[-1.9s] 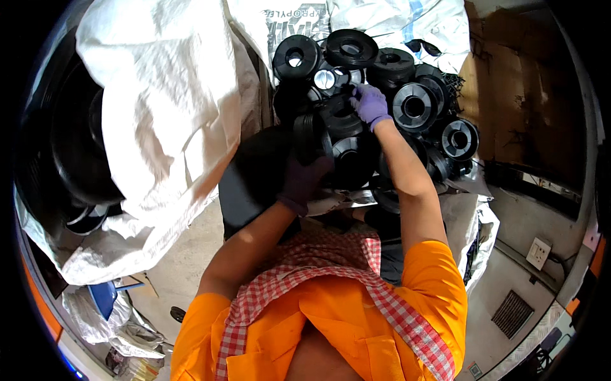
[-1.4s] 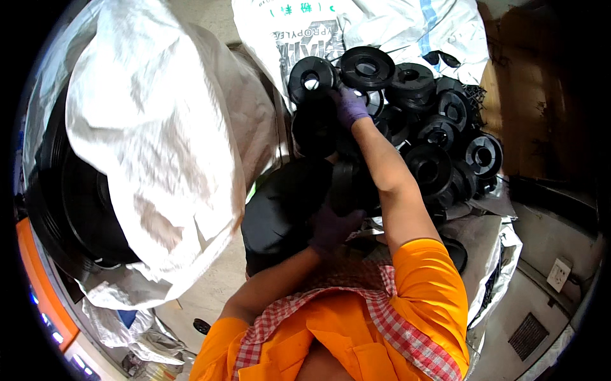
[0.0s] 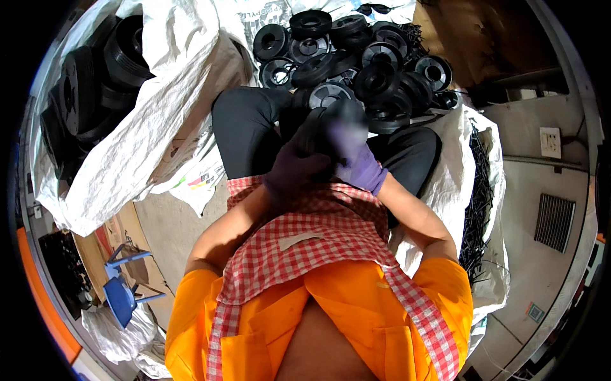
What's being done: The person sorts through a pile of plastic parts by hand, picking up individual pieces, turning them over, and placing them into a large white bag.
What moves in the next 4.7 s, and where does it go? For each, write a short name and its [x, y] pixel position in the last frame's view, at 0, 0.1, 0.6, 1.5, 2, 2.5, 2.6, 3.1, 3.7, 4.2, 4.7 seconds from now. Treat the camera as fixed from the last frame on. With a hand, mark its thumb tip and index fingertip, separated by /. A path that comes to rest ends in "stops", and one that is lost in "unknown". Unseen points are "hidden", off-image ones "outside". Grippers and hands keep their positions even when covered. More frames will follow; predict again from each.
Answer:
stack of black plastic discs: [323, 135] [330, 133] [332, 121] [288, 80] [296, 69] [308, 118] [308, 146] [310, 133] [313, 128] [193, 96] hidden
left hand: [330, 163]/[323, 121] [331, 167]/[325, 122] [311, 164]/[305, 123] [289, 84]/[292, 76] [296, 70]/[297, 63] [313, 134]/[319, 112] [308, 147]/[320, 126] [323, 160]/[318, 119] [320, 155]/[309, 115] [247, 134]/[230, 88] [268, 82]/[261, 55]
right hand: [327, 150]/[324, 128] [325, 155]/[320, 133] [321, 138]/[320, 116] [331, 114]/[330, 104] [294, 150]/[292, 143] [318, 146]/[319, 138] [321, 168]/[318, 155] [322, 157]/[320, 120] [312, 148]/[319, 121] [326, 91]/[329, 97] [292, 72]/[294, 63]

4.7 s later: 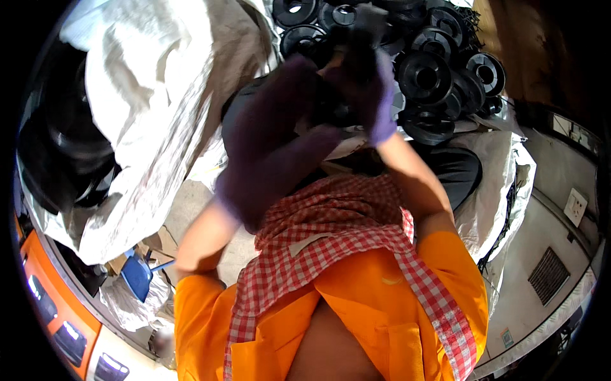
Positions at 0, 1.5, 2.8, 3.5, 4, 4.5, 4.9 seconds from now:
stack of black plastic discs: [363, 52] [308, 65] [334, 170] [344, 145] [359, 136] [336, 165] [62, 213]
left hand: [306, 122]/[292, 68] [324, 83]/[317, 65] [347, 178]/[356, 146] [350, 179]/[345, 141] [349, 184]/[354, 155] [332, 193]/[332, 165] [92, 221]/[56, 232]
right hand: [331, 72]/[334, 55] [364, 111]/[367, 109] [350, 167]/[346, 145] [335, 160]/[341, 121] [338, 139]/[335, 116] [316, 182]/[304, 163] outside

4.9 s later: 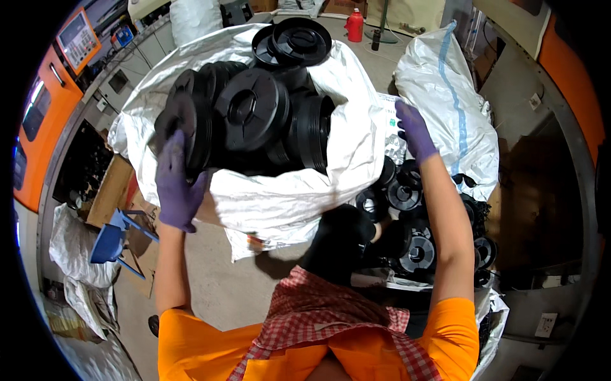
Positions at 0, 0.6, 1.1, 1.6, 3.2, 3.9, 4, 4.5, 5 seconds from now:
stack of black plastic discs: [183, 133] [206, 85] [206, 85] hidden hidden hidden hidden hidden hidden
large white woven bag: [258, 138] [251, 122] [250, 106] [259, 181] stops
stack of black plastic discs: hidden hidden hidden hidden [383, 199] [388, 205] [386, 205] [383, 202] [378, 231]
left hand: [201, 170]/[180, 132] [177, 212]/[176, 212] [284, 111]/[288, 73] [264, 96]/[269, 89] [386, 204]/[391, 206] [394, 211]/[397, 210] [390, 213]/[395, 210] [391, 209]/[392, 208] [390, 248]/[388, 237]
right hand: [396, 101]/[395, 105] [385, 6]/[386, 2] outside [402, 151]/[407, 141] [340, 242]/[342, 238] [345, 247]/[346, 243] [344, 245]/[346, 241] [369, 253]/[370, 250] [423, 247]/[429, 245]

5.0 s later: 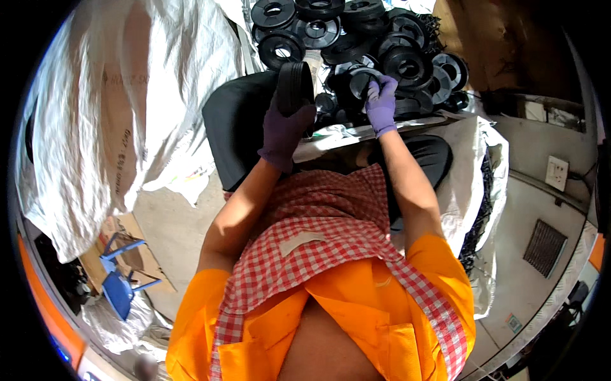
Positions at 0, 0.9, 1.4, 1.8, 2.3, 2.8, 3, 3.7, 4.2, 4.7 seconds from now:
stack of black plastic discs: [294, 90] [337, 111] [328, 105] [306, 59] hidden hidden hidden [300, 93] stops
stack of black plastic discs: hidden [391, 111] [391, 111] [375, 100] [395, 114] [325, 55] [259, 52] [337, 120] [332, 120] [327, 122]
left hand: [316, 107]/[309, 93] [337, 141]/[331, 108] [337, 128]/[328, 102] [309, 56]/[295, 50] [308, 68]/[290, 51] [321, 87]/[319, 63] [272, 79]/[271, 60] [348, 142]/[333, 112] [343, 149]/[330, 109] [339, 144]/[334, 119]
right hand: [370, 84]/[377, 78] [337, 128]/[337, 111] [337, 116]/[337, 104] [367, 109]/[368, 85] [389, 133]/[382, 114] [356, 86]/[348, 77] [342, 120]/[340, 115] [341, 127]/[336, 111] [346, 119]/[337, 109] [329, 151]/[332, 122]

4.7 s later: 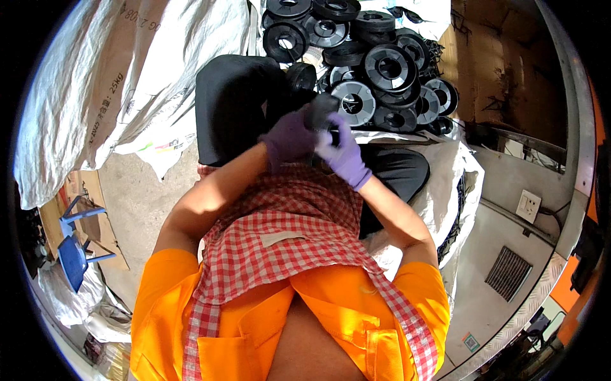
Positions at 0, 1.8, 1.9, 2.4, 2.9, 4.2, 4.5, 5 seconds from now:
stack of black plastic discs: [321, 114] [311, 71] stops
stack of black plastic discs: [352, 103] [363, 79] [354, 65] [298, 47] [294, 38] [327, 112] [327, 112] [320, 128]
left hand: [327, 139]/[326, 115] [350, 84]/[347, 71] [353, 83]/[357, 65] [297, 80]/[297, 59] [293, 50]/[292, 43] [329, 144]/[324, 106] [329, 138]/[330, 103] [325, 135]/[332, 117]
right hand: [315, 145]/[324, 117] [358, 96]/[367, 85] [355, 87]/[360, 79] [331, 107]/[336, 98] [331, 106]/[331, 98] [314, 144]/[328, 109] [331, 138]/[349, 106] [320, 151]/[325, 128]

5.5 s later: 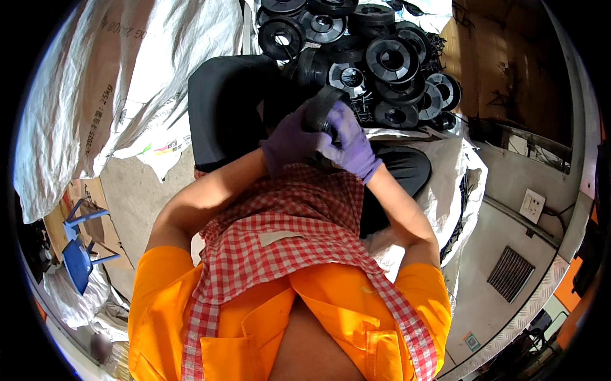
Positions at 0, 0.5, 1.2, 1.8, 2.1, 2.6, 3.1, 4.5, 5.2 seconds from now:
stack of black plastic discs: [325, 114] [334, 48] hidden hidden hidden [314, 96] [314, 96] [314, 96] hidden
stack of black plastic discs: [391, 59] [391, 57] [328, 33] [290, 31] [293, 32] [334, 108] [335, 156] [359, 123] [335, 87]
left hand: [330, 139]/[326, 100] [345, 70]/[327, 42] [310, 33]/[314, 25] [278, 34]/[286, 29] [293, 35]/[291, 28] [347, 139]/[339, 100] [340, 163]/[361, 151] [306, 67]/[292, 41] [324, 89]/[314, 63]
right hand: [320, 137]/[325, 112] [377, 79]/[383, 64] [343, 103]/[341, 98] [306, 106]/[321, 104] [327, 117]/[334, 109] [352, 109]/[352, 100] [335, 181]/[341, 153] [354, 121]/[357, 103] [354, 109]/[356, 100]

